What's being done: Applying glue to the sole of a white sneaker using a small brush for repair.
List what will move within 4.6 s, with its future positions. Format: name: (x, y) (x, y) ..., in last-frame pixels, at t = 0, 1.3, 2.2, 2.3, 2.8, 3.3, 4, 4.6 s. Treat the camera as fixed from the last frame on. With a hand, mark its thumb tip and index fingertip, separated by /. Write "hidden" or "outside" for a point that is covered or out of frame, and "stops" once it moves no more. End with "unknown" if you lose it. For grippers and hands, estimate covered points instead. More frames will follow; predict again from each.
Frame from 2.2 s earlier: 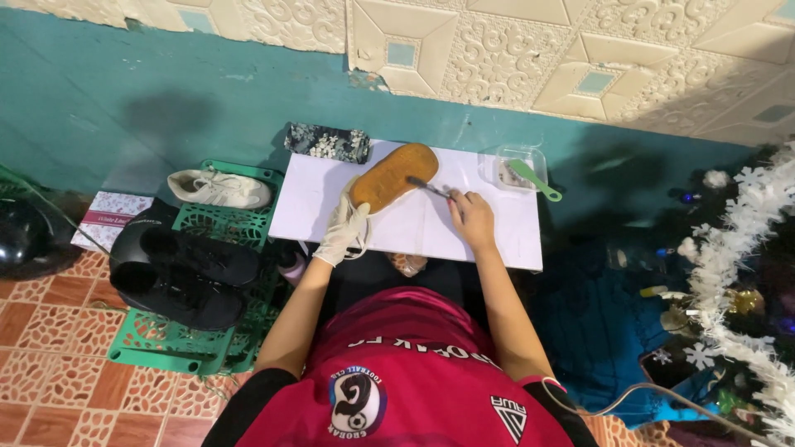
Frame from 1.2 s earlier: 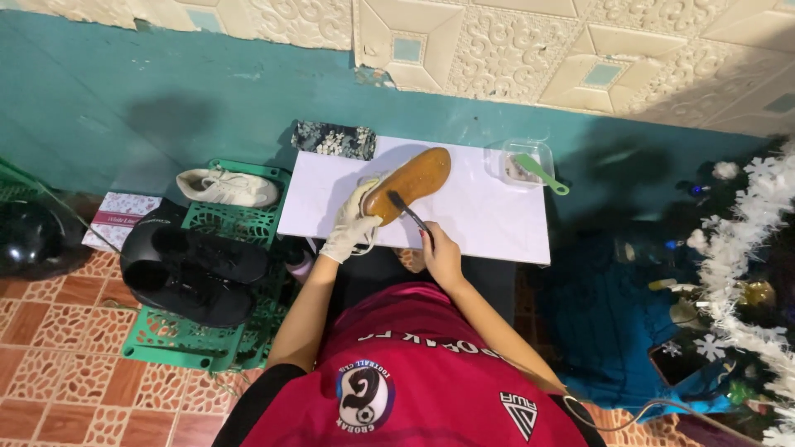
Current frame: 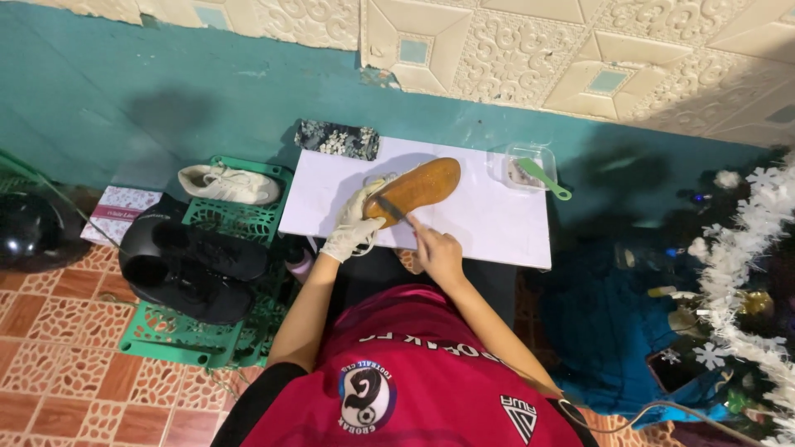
white sneaker with brown sole: (411, 190) (412, 188) (397, 184) (395, 185) (388, 193) (395, 184) (402, 186) (405, 188)
small black brush: (399, 214) (397, 200) (391, 216) (381, 226) (407, 209) (420, 205) stops
left hand: (386, 219)/(382, 183) (390, 215)/(379, 184) (378, 204)/(350, 166) (373, 202)/(354, 166) (354, 205)/(351, 177) (372, 203)/(360, 175) (378, 209)/(371, 174) (376, 215)/(378, 177)
right hand: (420, 234)/(409, 217) (418, 220)/(408, 200) (417, 244)/(405, 224) (408, 251)/(395, 236) (422, 240)/(415, 226) (433, 238)/(427, 211) (425, 235)/(423, 214) (426, 235)/(423, 214)

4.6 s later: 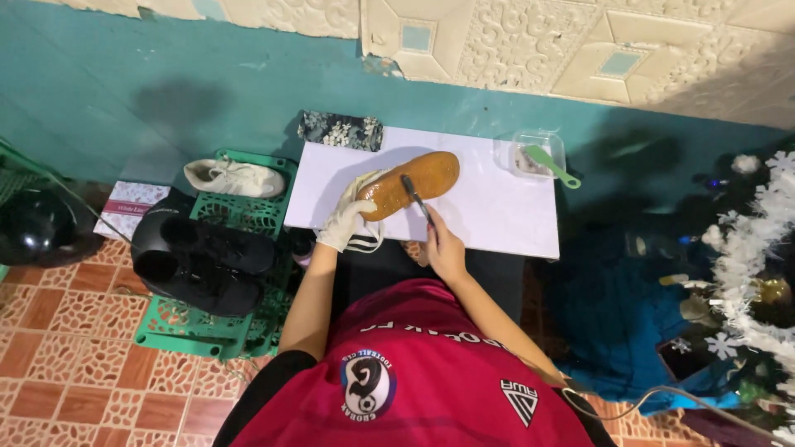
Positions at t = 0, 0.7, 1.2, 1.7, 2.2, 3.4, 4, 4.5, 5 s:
small black brush: (419, 201) (421, 202) (424, 202) (423, 205) (423, 202) (430, 198) (414, 204) (447, 186) (412, 209)
left hand: (379, 212)/(380, 173) (377, 215)/(377, 176) (390, 215)/(381, 177) (390, 213)/(381, 177) (392, 211)/(382, 176) (390, 209)/(381, 177) (391, 210)/(381, 178) (390, 216)/(382, 180) (368, 204)/(363, 170)
right hand: (431, 231)/(428, 209) (434, 234)/(429, 209) (438, 231)/(431, 208) (438, 235)/(431, 211) (438, 231)/(430, 205) (444, 228)/(437, 203) (428, 232)/(420, 207) (454, 223)/(453, 193) (430, 238)/(419, 216)

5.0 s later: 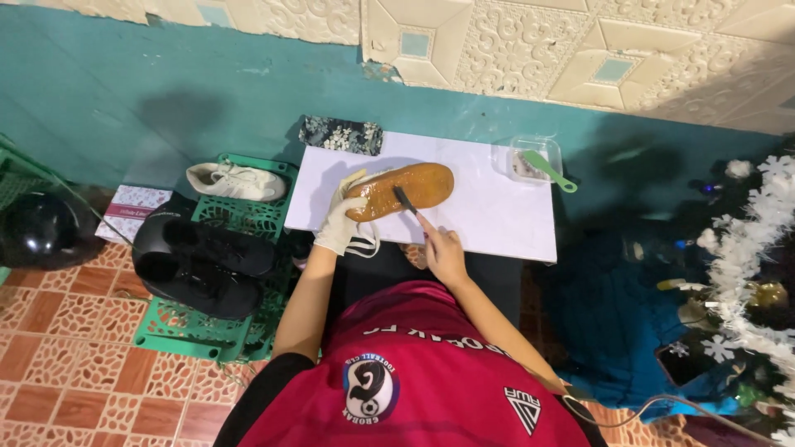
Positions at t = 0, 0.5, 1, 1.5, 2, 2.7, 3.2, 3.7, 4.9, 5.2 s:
small black brush: (411, 209) (415, 207) (414, 208) (430, 199) (429, 200) (422, 207) (424, 206) (393, 223) (408, 217) (409, 215)
left hand: (368, 202)/(363, 169) (365, 199)/(357, 171) (363, 198)/(354, 169) (367, 209)/(360, 174) (371, 215)/(368, 178) (374, 215)/(370, 177) (375, 214)/(371, 176) (375, 212)/(371, 174) (386, 207)/(376, 174) (384, 203)/(376, 179)
right hand: (429, 238)/(419, 215) (432, 237)/(423, 214) (433, 236)/(423, 218) (442, 230)/(436, 207) (442, 230)/(436, 207) (438, 235)/(429, 215) (439, 235)/(431, 212) (422, 247)/(406, 231) (429, 241)/(416, 223) (432, 241)/(419, 221)

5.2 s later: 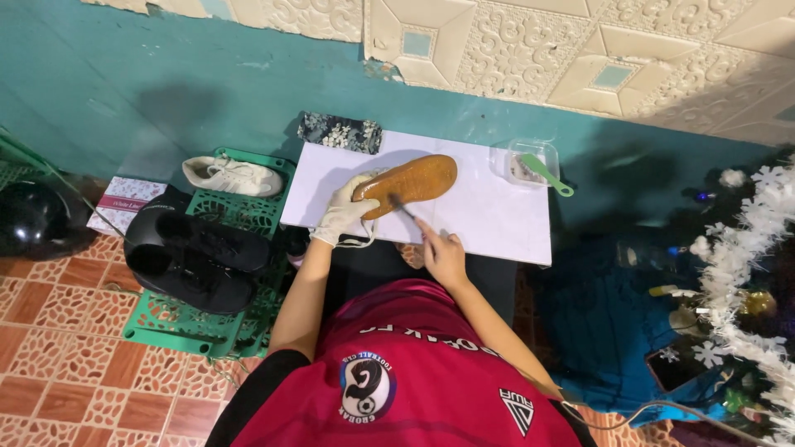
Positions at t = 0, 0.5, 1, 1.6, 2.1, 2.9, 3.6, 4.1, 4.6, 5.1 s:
white sneaker with brown sole: (404, 185) (405, 186) (409, 181) (405, 175) (403, 171) (401, 181) (390, 187) (422, 164) (395, 184) (404, 179)
small black brush: (406, 212) (405, 212) (406, 211) (410, 208) (401, 206) (468, 173) (470, 182) (491, 183) (429, 202) (396, 226)
left hand: (382, 200)/(375, 176) (381, 204)/(373, 179) (395, 218)/(383, 176) (389, 208)/(384, 173) (390, 211)/(384, 173) (382, 215)/(377, 178) (437, 185)/(420, 169) (419, 184)/(402, 167) (369, 227)/(359, 203) (381, 221)/(371, 204)
right hand: (428, 239)/(417, 219) (427, 240)/(415, 222) (428, 242)/(417, 222) (428, 238)/(418, 217) (424, 234)/(413, 218) (478, 198)/(473, 176) (482, 200)/(477, 182) (494, 204)/(488, 196) (438, 224)/(432, 214) (413, 245)/(412, 254)

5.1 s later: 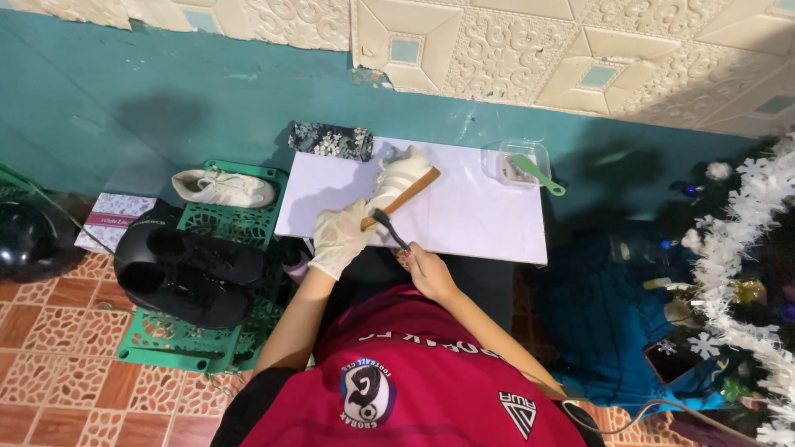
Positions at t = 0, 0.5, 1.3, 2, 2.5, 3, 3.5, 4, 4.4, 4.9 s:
small black brush: (391, 232) (412, 221) (407, 223) (390, 231) (408, 222) (402, 219) (400, 226) (398, 227) (392, 226) (388, 223)
left hand: (376, 228)/(365, 212) (361, 213)/(367, 197) (391, 226)/(367, 184) (392, 232)/(371, 179) (390, 234)/(367, 174) (393, 230)/(365, 175) (395, 232)/(374, 177) (387, 231)/(373, 181) stops
right hand: (408, 251)/(408, 259) (426, 244)/(420, 254) (424, 244)/(420, 251) (415, 256)/(401, 236) (425, 249)/(415, 223) (422, 251)/(412, 223) (418, 250)/(411, 229) (417, 248)/(409, 230) (417, 252)/(406, 231) (412, 252)/(398, 228)

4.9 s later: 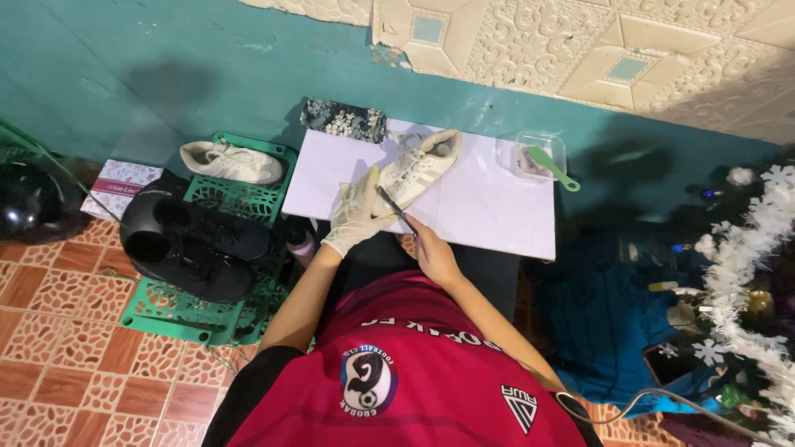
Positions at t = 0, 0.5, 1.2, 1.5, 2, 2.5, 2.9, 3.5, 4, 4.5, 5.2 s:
small black brush: (396, 209) (403, 205) (419, 200) (436, 199) (435, 201) (427, 204) (436, 199) (432, 204) stops
right hand: (419, 239)/(406, 214) (423, 239)/(412, 210) (436, 236)/(432, 210) (446, 231)/(444, 206) (443, 230)/(441, 208) (438, 232)/(434, 210) (446, 229)/(445, 206) (441, 233)/(438, 211) stops

